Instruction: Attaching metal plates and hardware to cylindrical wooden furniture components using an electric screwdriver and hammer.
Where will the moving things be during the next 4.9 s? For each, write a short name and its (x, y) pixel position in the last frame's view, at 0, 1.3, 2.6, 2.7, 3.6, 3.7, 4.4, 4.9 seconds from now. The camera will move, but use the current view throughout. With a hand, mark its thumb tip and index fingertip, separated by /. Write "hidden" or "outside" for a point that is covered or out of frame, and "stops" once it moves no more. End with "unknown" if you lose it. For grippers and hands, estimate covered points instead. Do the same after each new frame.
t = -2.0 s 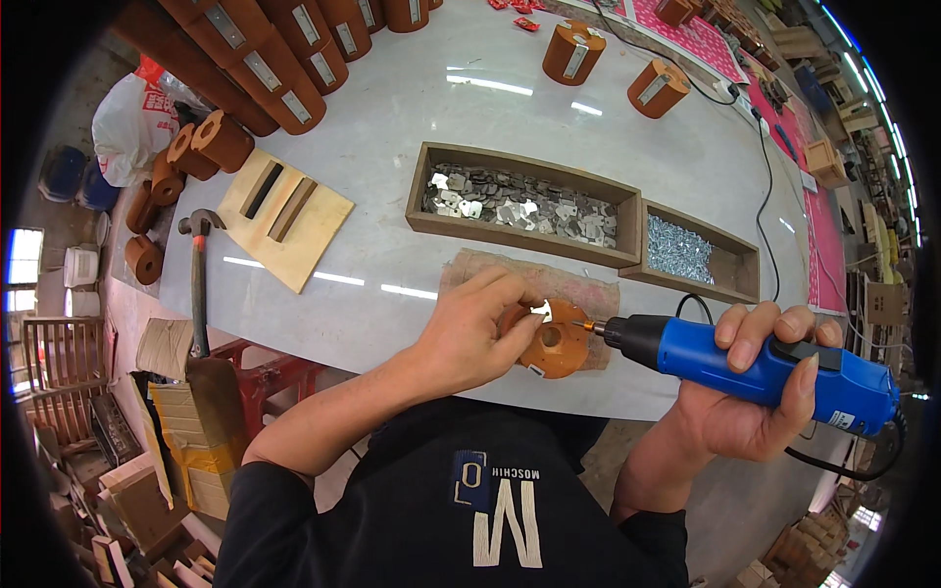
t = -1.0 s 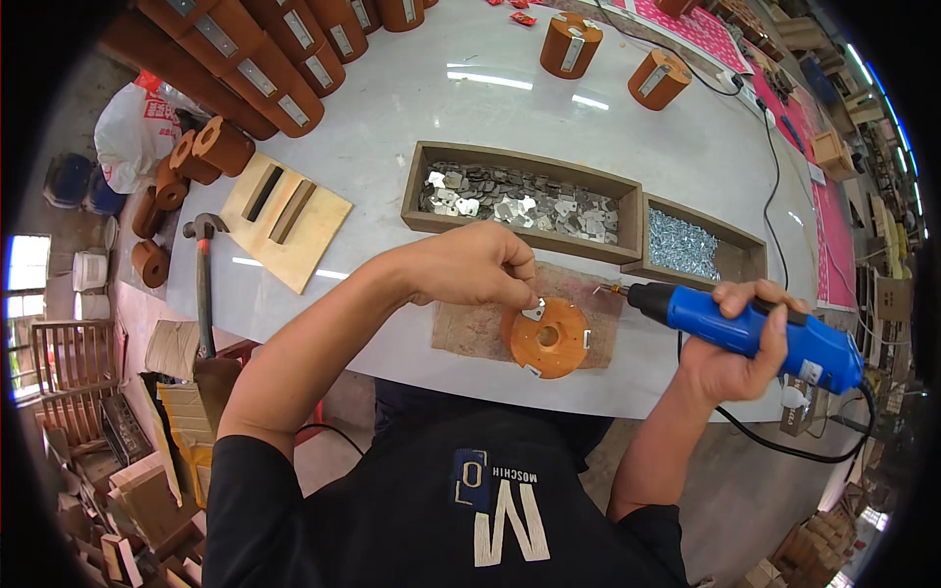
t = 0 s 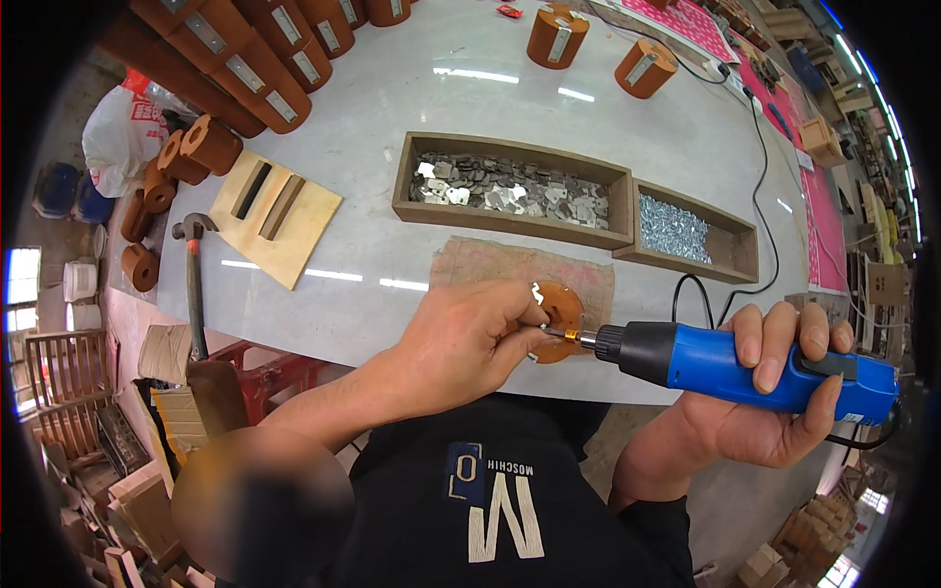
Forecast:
blue electric screwdriver: (747, 369) (747, 338) (716, 285) (717, 280) (722, 275) (724, 282) (752, 403) (723, 396)
left hand: (541, 337)/(534, 322) (514, 298)/(517, 269) (535, 297)/(531, 302) (534, 297)/(530, 301) (531, 293)/(529, 298) (530, 290)/(527, 297) (532, 199)/(531, 189) (541, 237)/(551, 230)
right hand: (835, 394)/(847, 328) (808, 342)/(832, 260) (629, 234)/(682, 195) (629, 234)/(682, 188) (616, 249)/(670, 185) (611, 261)/(669, 186) (775, 396)/(800, 359) (735, 384)/(754, 351)

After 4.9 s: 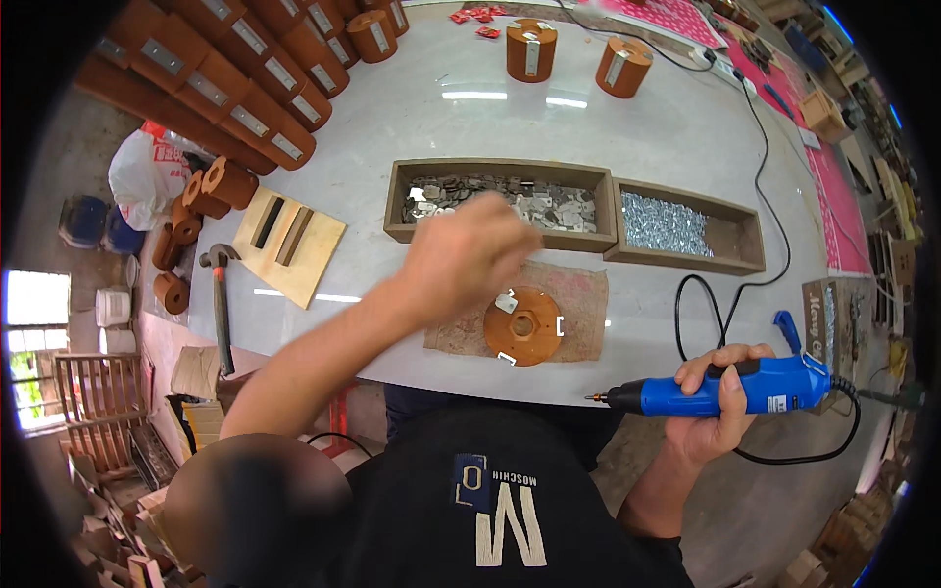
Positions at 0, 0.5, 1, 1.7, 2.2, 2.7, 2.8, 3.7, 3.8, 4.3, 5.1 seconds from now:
blue electric screwdriver: (720, 390) (719, 391) (730, 369) (741, 369) (757, 310) (788, 321) (796, 329) (721, 345) (718, 344) (692, 336) (665, 337)
brown wooden cylinder: (523, 326) (523, 326) (523, 326) (523, 326) (523, 326) (537, 311) (531, 331) (532, 322) (531, 322) (533, 313) (537, 309)
left hand: (518, 245)/(527, 237) (533, 346)/(554, 319) (476, 259)/(557, 310) (535, 373)/(535, 368) (496, 368)/(497, 363) (506, 344)/(507, 325) (506, 340)/(513, 311) (539, 335)/(553, 317) (539, 335)/(554, 317) (559, 349)/(550, 325) (561, 347)/(547, 323)
right hand: (732, 376)/(753, 338) (730, 381)/(753, 338) (833, 375)/(841, 298) (833, 365)/(844, 299) (749, 300)/(751, 252) (755, 305)/(751, 274) (746, 305)/(756, 251) (744, 337)/(800, 230) (740, 337)/(791, 227) (665, 305)/(733, 209) (579, 315)/(651, 229)

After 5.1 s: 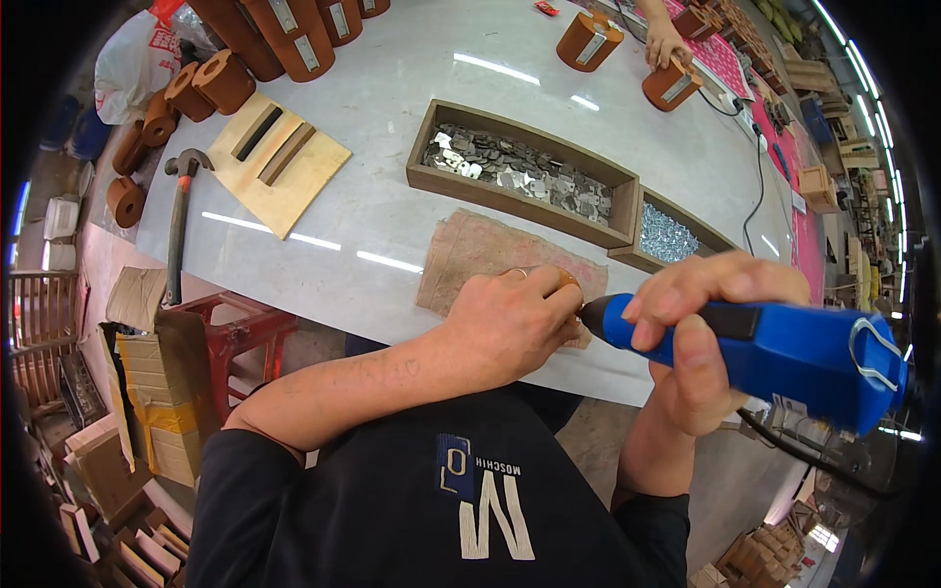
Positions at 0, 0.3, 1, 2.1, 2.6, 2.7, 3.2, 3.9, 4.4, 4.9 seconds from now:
blue electric screwdriver: (750, 348) (773, 364) (738, 354) (758, 367) (755, 348) (757, 347) (753, 321) (757, 347) (747, 390) (740, 398)
brown wooden cylinder: (563, 291) (543, 302) stops
left hand: (569, 332)/(563, 306) (569, 309)/(570, 272) (516, 227)/(563, 286) (540, 339)/(564, 295) (543, 326)/(554, 310) (546, 329)/(554, 315) (551, 320)/(549, 311) (544, 195)/(544, 174) (527, 184)/(533, 178) (528, 292)/(525, 278)
right hand: (684, 315)/(753, 264) (840, 400)/(866, 333) (805, 367)/(832, 283) (839, 391)/(858, 320) (833, 364)/(845, 301) (829, 355)/(839, 297) (814, 311)/(819, 263) (810, 353)/(820, 324) (787, 396)/(802, 368) (790, 409)/(804, 376)

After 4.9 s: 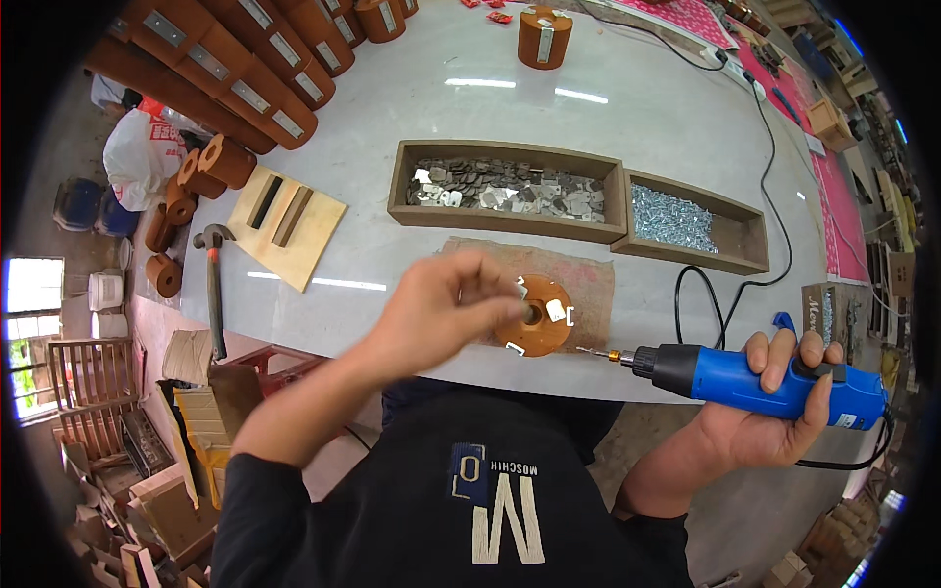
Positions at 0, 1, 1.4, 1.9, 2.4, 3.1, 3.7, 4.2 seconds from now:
blue electric screwdriver: (762, 384) (742, 383) (737, 376) (730, 381) (722, 381) (706, 350) (726, 374) (728, 391)
brown wooden cylinder: (534, 316) (534, 316) (534, 316) (534, 316) (534, 316) (534, 316) (536, 320) (494, 60)
left hand: (512, 306)/(509, 292) (514, 341)/(504, 362) (515, 337)/(504, 361) (526, 339)/(515, 356) (529, 339)/(525, 358) (533, 339)/(524, 352) (542, 361)/(512, 264) (520, 78)/(468, 51)
right hand: (823, 387)/(835, 343) (779, 416)/(812, 329) (743, 412)/(797, 304) (621, 434)/(743, 298) (556, 419)/(675, 311) (514, 390)/(626, 263) (742, 356)/(759, 314) (748, 364)/(762, 334)

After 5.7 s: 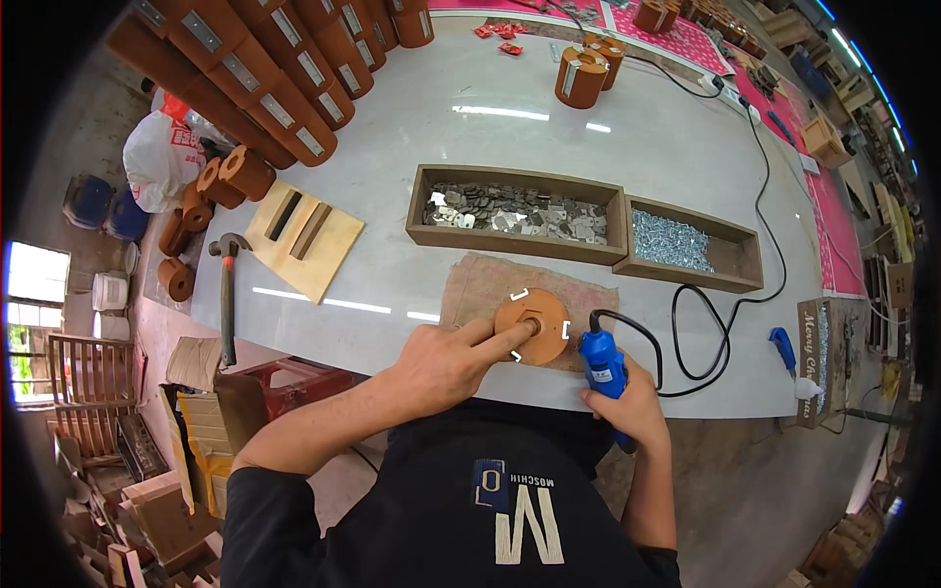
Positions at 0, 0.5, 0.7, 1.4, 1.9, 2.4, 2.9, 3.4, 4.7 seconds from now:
blue electric screwdriver: (607, 379) (626, 378) (636, 379) (606, 333) (629, 364) stops
brown wooden cylinder: (531, 326) (534, 329) (531, 329) (535, 327) (541, 326) (612, 350) (823, 458) (833, 379) (830, 378)
claw hammer: (228, 295) (228, 295) (228, 295) (228, 295) (231, 277) (223, 294) (605, 224) (853, 313) (844, 353)
left hand: (488, 356)/(531, 330) (485, 300)/(488, 271) (520, 297)/(518, 296) (451, 290)/(451, 289) (244, 276)/(223, 278) (221, 274)/(225, 279) (564, 236)/(557, 208) (830, 321)/(822, 309) (847, 362)/(844, 342)
right hand: (586, 393)/(595, 361) (597, 387)/(606, 354) (606, 382)/(614, 344) (596, 347)/(623, 304) (522, 346)/(557, 280) (577, 378)/(666, 317) (825, 457)/(843, 464) (832, 389)/(851, 368) (827, 365)/(848, 379)

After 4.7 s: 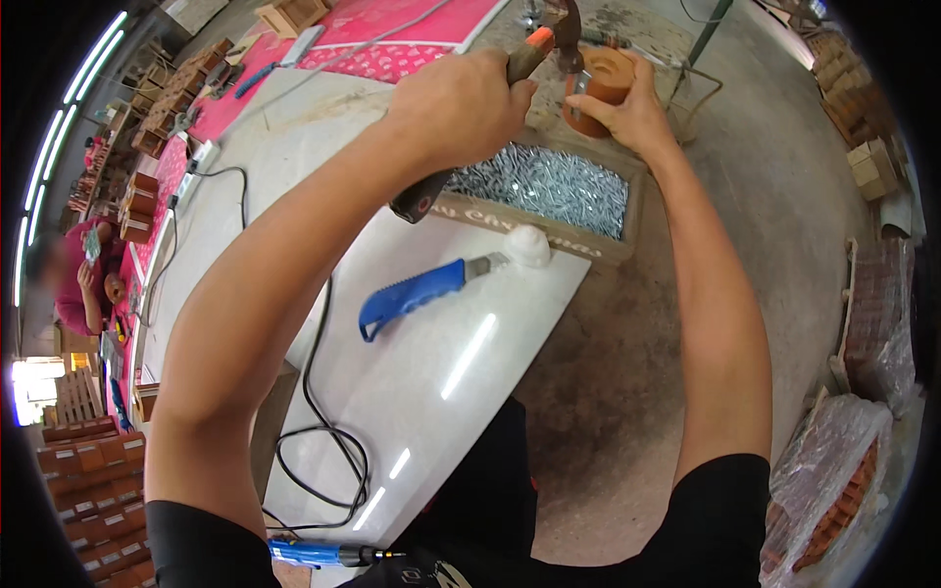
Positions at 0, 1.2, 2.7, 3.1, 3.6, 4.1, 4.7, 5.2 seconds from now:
brown wooden cylinder: (598, 93) (590, 83) (581, 98) (583, 90) (610, 89) (713, 412) outside outside
claw hammer: (500, 88) (474, 23) (502, 74) (573, 13) (344, 107) (338, 257) (312, 336) (312, 336)
left hand: (523, 83)/(486, 77) (516, 21)/(460, 32) (528, 82)/(478, 90) (623, 42)/(560, 35) (373, 135)/(331, 153) (357, 268)/(325, 273) outside/(273, 572) outside/(254, 585)
right hand: (563, 101)/(616, 49) (561, 91)/(629, 41) (559, 117)/(608, 59) (552, 117)/(601, 67) (580, 100)/(608, 70) (684, 450)/(784, 365) outside/(269, 583) outside

